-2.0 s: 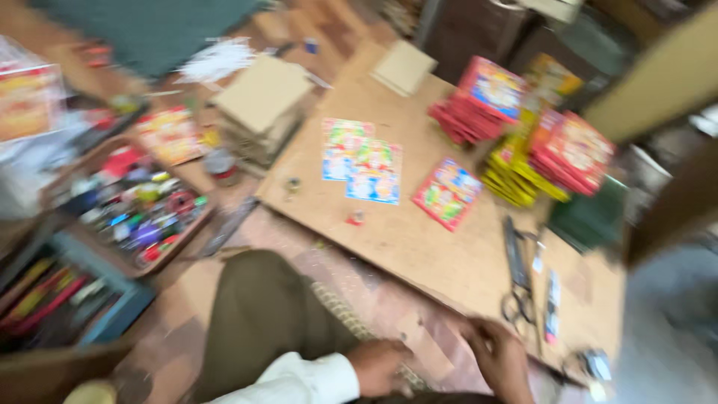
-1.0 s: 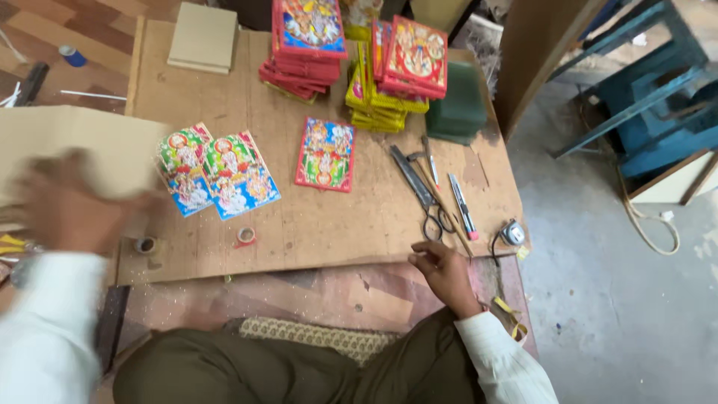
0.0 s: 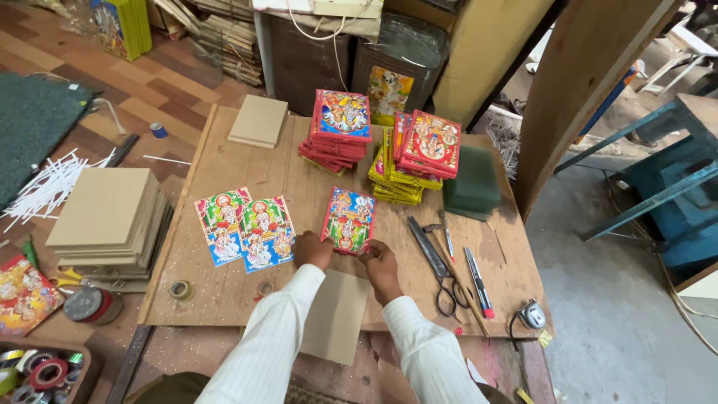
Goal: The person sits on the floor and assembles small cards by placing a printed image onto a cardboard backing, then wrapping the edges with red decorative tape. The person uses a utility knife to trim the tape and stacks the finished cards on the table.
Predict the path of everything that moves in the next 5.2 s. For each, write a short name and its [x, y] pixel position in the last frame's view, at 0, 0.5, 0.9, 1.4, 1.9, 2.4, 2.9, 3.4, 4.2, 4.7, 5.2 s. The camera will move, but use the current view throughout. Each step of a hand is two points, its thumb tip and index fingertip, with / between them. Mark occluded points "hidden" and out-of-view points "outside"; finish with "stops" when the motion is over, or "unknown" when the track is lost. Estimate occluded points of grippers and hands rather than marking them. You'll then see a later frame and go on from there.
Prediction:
red-bordered finished deity card: [349, 221] [341, 205] [343, 118] stops
colourful deity print: [267, 233] [267, 233] [267, 233] [267, 233] [267, 233] [267, 233] [267, 233] [267, 233] [268, 235] [240, 200] [336, 288]
clear glass sheet: hidden hidden hidden hidden hidden hidden hidden [494, 283] [451, 278] [455, 277] [458, 279]
left hand: [337, 234]/[319, 234] [312, 233]/[303, 231] [320, 135]/[312, 136] [332, 105]/[323, 109] [314, 329]/[314, 296] [326, 356]/[332, 319] [220, 247]/[207, 231] [265, 230]/[247, 192] [266, 235]/[248, 198] [217, 182]/[222, 180] [325, 253]/[321, 235]
right hand: [353, 243]/[357, 231] [384, 265]/[381, 255] [379, 282]/[374, 274] [372, 284]/[370, 277] [404, 268]/[408, 257] [463, 206]/[482, 175] [475, 213]/[475, 212] [512, 286]/[507, 280] [467, 302]/[463, 292] stops

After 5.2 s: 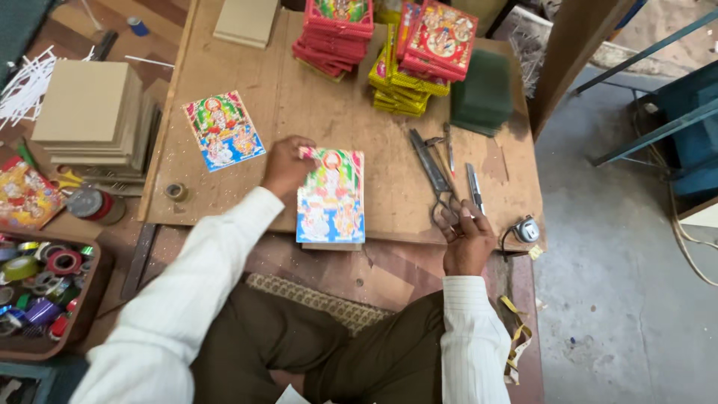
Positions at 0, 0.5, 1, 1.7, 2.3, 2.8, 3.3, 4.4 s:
colourful deity print: [331, 195] [329, 211] [338, 210] stops
clear glass sheet: [454, 189] [447, 185] [438, 190] [396, 204] [339, 207] stops
left hand: [319, 160]/[315, 141] [320, 225]/[304, 189] [328, 236]/[316, 204] [328, 224]/[315, 194] [316, 252]/[310, 214] [315, 216]/[312, 193] [316, 249]/[314, 217] [320, 243]/[311, 214]
right hand: [464, 209]/[462, 201] [448, 210]/[449, 199] [434, 213]/[436, 202] [400, 215]/[402, 201] [340, 252]/[345, 230] [358, 222]/[365, 204] [358, 257]/[365, 218] [356, 248]/[365, 212]

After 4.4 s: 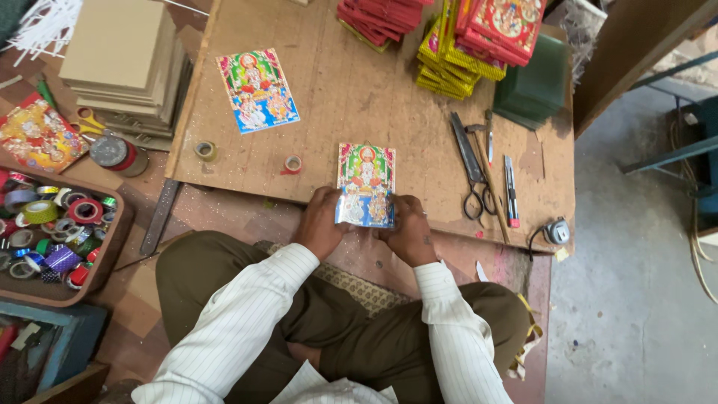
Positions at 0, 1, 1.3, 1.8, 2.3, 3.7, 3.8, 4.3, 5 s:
small red tape roll: [292, 165] [292, 165] [292, 165] [292, 165] [292, 165] hidden hidden [355, 213] [367, 235]
left hand: [347, 220]/[340, 189] [375, 160]/[380, 150] [378, 159]/[382, 152] [375, 158]/[385, 144] [336, 233]/[336, 210] [310, 182]/[297, 162] [305, 171]/[295, 151] [345, 207]/[352, 196] [359, 239]/[357, 231]
right hand: [381, 228]/[394, 193] [387, 238]/[406, 202] [380, 233]/[392, 212] [379, 234]/[394, 213] [379, 233]/[390, 215] [401, 223]/[410, 206] [400, 222]/[411, 206] [390, 241]/[386, 228] [379, 239]/[377, 236]

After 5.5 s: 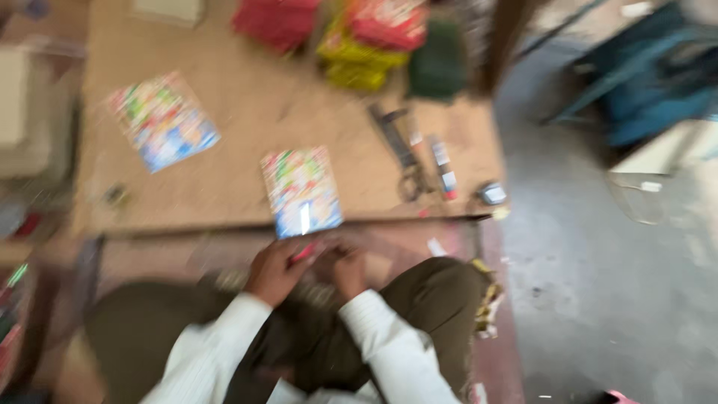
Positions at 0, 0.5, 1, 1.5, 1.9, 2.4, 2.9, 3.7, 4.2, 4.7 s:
small red tape roll: [303, 254] [271, 250] [268, 243] [266, 243] [267, 242] [266, 241] [277, 248] [281, 251] [270, 242] hidden
left hand: [309, 258]/[306, 241] [288, 249]/[268, 256] [285, 240]/[278, 236] [285, 239]/[280, 236] [285, 240]/[279, 236] [285, 238]/[279, 236] [286, 238]/[285, 240] [285, 237]/[286, 239] [288, 239]/[281, 233] [294, 234]/[291, 220]
right hand: [323, 250]/[321, 248] [341, 235]/[342, 236] [345, 231]/[346, 234] [345, 229]/[345, 232] [345, 229]/[346, 233] [344, 228]/[346, 232] [345, 227]/[343, 231] [303, 259]/[292, 235] [330, 246]/[330, 228] [323, 231]/[325, 230]

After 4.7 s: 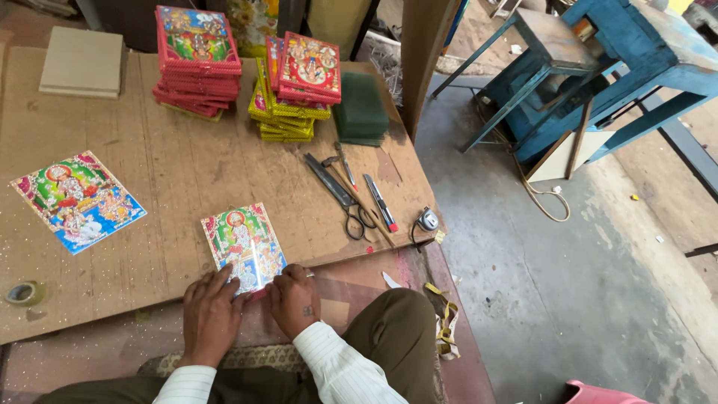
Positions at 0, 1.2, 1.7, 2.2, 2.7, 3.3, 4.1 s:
colourful deity print: [245, 247] [243, 247] [246, 248] [247, 248] [247, 248] [272, 240] [254, 249]
clear glass sheet: [245, 247] [243, 247] [246, 248] [247, 248] [247, 248] [272, 240] [254, 249]
left hand: [242, 295]/[237, 281] [247, 292]/[240, 276] [250, 293]/[242, 273] [233, 300]/[242, 275] [224, 280]/[234, 273] [253, 246]/[246, 212] [243, 256]/[231, 248]
right hand: [272, 285]/[274, 284] [276, 282]/[270, 260] [278, 285]/[274, 262] [293, 277]/[274, 262] [256, 274]/[250, 274] [295, 251]/[292, 235] [271, 242]/[280, 240]

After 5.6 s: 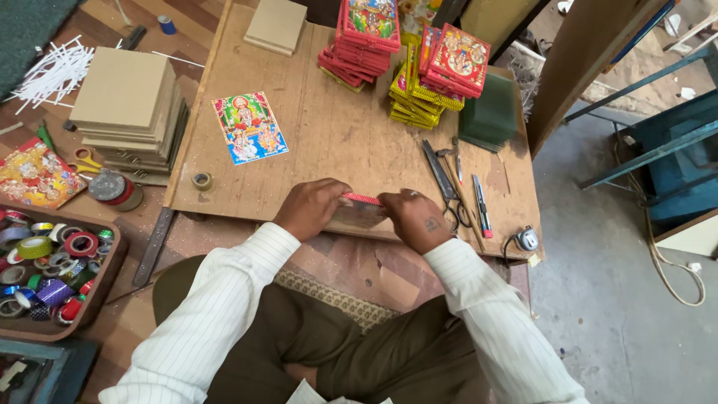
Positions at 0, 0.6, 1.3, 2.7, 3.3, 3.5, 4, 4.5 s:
small red tape roll: hidden hidden [365, 261] [298, 234] [298, 233] [297, 233] hidden hidden
left hand: [338, 198]/[346, 191] [345, 183]/[342, 175] [359, 283]/[367, 263] [309, 238]/[306, 227] stops
right hand: [386, 210]/[382, 203] [393, 202]/[391, 195] [376, 235]/[369, 234] [379, 262]/[388, 246] [379, 253]/[383, 248] stops

